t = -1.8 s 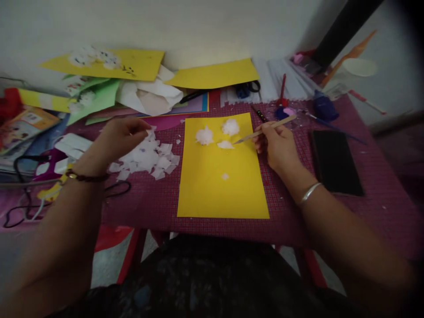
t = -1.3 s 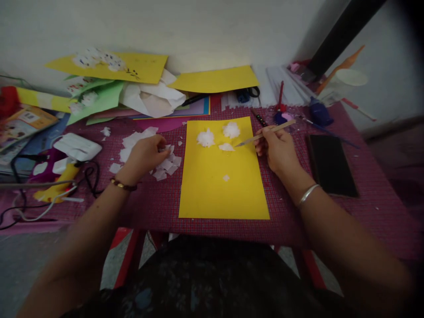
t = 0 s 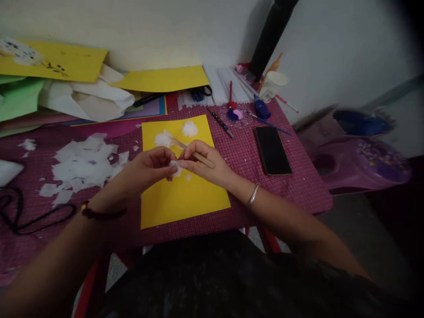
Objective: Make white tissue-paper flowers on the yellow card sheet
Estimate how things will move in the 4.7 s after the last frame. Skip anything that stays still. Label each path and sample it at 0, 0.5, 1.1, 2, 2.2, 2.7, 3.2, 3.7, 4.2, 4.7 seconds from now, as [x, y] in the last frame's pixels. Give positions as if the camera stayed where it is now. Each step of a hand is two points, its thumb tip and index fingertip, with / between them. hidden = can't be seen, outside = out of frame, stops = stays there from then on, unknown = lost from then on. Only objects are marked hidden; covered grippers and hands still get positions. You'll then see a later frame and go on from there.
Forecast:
wooden-handled craft tool with metal tip: [193, 153] [198, 149] [219, 133] [210, 135] [209, 135] [222, 129] [213, 134] stops
white tissue-paper square: [175, 166] [183, 162] [169, 138] [174, 142] [178, 146] [190, 148] stops
white tissue-paper square: [176, 170] [171, 185] stops
left hand: [181, 170]/[175, 165] [175, 169]/[171, 161] [171, 139]/[163, 135] [173, 141]/[166, 140] [176, 143]/[172, 144] [187, 145]/[185, 149] [186, 142]/[186, 141] [171, 157]/[169, 160] [174, 150]/[177, 153] [181, 150]/[185, 152]
right hand: [173, 165]/[187, 159] [183, 158]/[193, 155] [211, 118]/[208, 139] [197, 125]/[199, 139] [197, 126]/[198, 138] [214, 116]/[211, 132] [203, 124]/[203, 138] [199, 127]/[200, 138] [204, 123]/[205, 136] [201, 124]/[202, 136]

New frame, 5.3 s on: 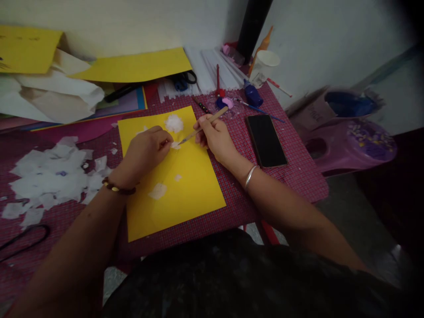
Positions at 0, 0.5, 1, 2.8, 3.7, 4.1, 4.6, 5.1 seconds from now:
wooden-handled craft tool with metal tip: [203, 125] [201, 127] [201, 127] [208, 123] [196, 133] [193, 134] [188, 137] [193, 129]
white tissue-paper square: [158, 191] [158, 191] [158, 191] [158, 191] [159, 191] [145, 180] [149, 174] [167, 147]
left hand: [168, 143]/[170, 148] [160, 151]/[169, 144] [168, 144]/[168, 148] [116, 137]/[143, 161] [162, 188]/[164, 179] [157, 177]/[150, 176] [156, 173]/[151, 171] [166, 146]/[166, 149]
right hand: [193, 110]/[195, 128] [191, 114]/[193, 130] [190, 113]/[193, 130] [203, 111]/[203, 121] [185, 118]/[192, 134] [180, 128]/[184, 137] [176, 137]/[176, 143] [183, 123]/[185, 131]

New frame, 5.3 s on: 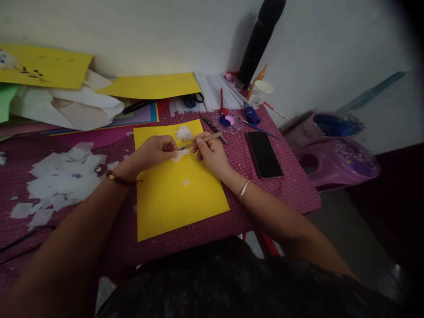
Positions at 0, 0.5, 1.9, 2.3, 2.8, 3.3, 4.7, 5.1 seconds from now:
wooden-handled craft tool with metal tip: [201, 141] [201, 145] [204, 140] [202, 139] [210, 136] [208, 136] [207, 137] [220, 132]
right hand: [192, 135]/[192, 142] [194, 140]/[192, 148] [195, 131]/[197, 142] [196, 127]/[197, 140] [208, 120]/[206, 135] [201, 125]/[202, 137] [201, 122]/[204, 136] [224, 114]/[219, 128]

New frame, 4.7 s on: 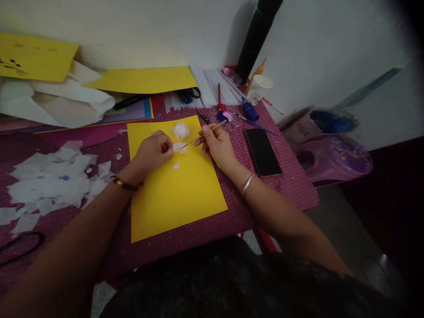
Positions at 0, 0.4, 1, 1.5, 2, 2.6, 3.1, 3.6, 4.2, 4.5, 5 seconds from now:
wooden-handled craft tool with metal tip: [204, 134] [217, 129] [217, 129] [205, 130] [208, 129] [213, 130] [213, 126] [210, 125] [183, 150] [211, 133] [202, 141]
white tissue-paper square: hidden hidden hidden hidden hidden [102, 163] [121, 159] [134, 157] [156, 154] [148, 127] [158, 143]
left hand: [168, 150]/[169, 151] [170, 148]/[171, 150] [113, 113]/[106, 123] [86, 154]/[84, 158] [107, 170]/[103, 172] [93, 160]/[85, 163] [95, 162]/[105, 162] unknown
right hand: [198, 118]/[201, 133] [222, 110]/[217, 125] [218, 115]/[216, 128] [206, 118]/[206, 128] [208, 116]/[210, 129] [213, 120]/[214, 130] [211, 117]/[210, 127] [205, 118]/[204, 125] [172, 154]/[181, 150] [210, 116]/[204, 132] [196, 134]/[195, 144]

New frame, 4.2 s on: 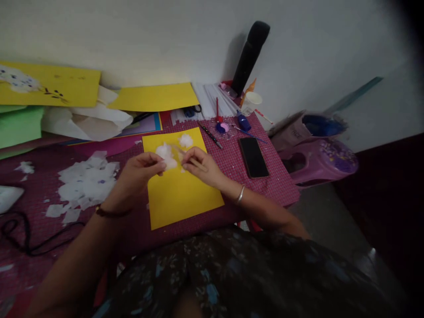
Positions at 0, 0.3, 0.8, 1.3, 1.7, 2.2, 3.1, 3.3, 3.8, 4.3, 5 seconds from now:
wooden-handled craft tool with metal tip: [189, 159] [211, 145] [204, 151] [200, 151] [206, 147] [204, 151] [204, 153] [209, 151] [203, 154] stops
white tissue-paper square: [170, 163] [162, 142] [169, 153] [168, 154] [183, 158] [185, 157] [185, 156] stops
left hand: [167, 165]/[161, 164] [164, 143]/[155, 143] [167, 154]/[161, 151] [168, 152]/[167, 151] [180, 156]/[180, 158] [182, 155]/[181, 156] [182, 160]/[178, 161] [180, 157]/[178, 160] [180, 153]/[179, 156] [179, 152]/[179, 155] [180, 150]/[178, 155]
right hand: [182, 163]/[188, 159] [210, 132]/[205, 143] [200, 146]/[198, 153] [197, 147]/[195, 154] [205, 140]/[200, 147] [202, 146]/[198, 155] [200, 152]/[195, 158] [206, 147]/[199, 155] [198, 153]/[193, 158] stops

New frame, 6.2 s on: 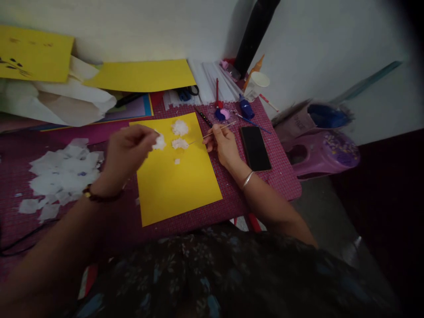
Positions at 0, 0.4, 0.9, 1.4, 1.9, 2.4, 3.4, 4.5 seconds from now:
wooden-handled craft tool with metal tip: [215, 133] [210, 135] [229, 126] [216, 133] [217, 131] [210, 138] [209, 136] [215, 132]
white tissue-paper square: hidden hidden hidden hidden hidden [92, 165] [93, 167] [162, 143]
left hand: [155, 135]/[157, 142] [185, 146]/[184, 147] [163, 135]/[165, 141] [155, 130]/[153, 138] [147, 137]/[136, 142] [96, 171]/[81, 187] [109, 174]/[98, 175] [162, 143]/[158, 145]
right hand: [211, 119]/[209, 133] [207, 123]/[205, 135] [231, 113]/[228, 125] [215, 118]/[214, 132] [214, 118]/[213, 132] [206, 126]/[206, 136] [205, 127]/[203, 133] [209, 121]/[200, 129]

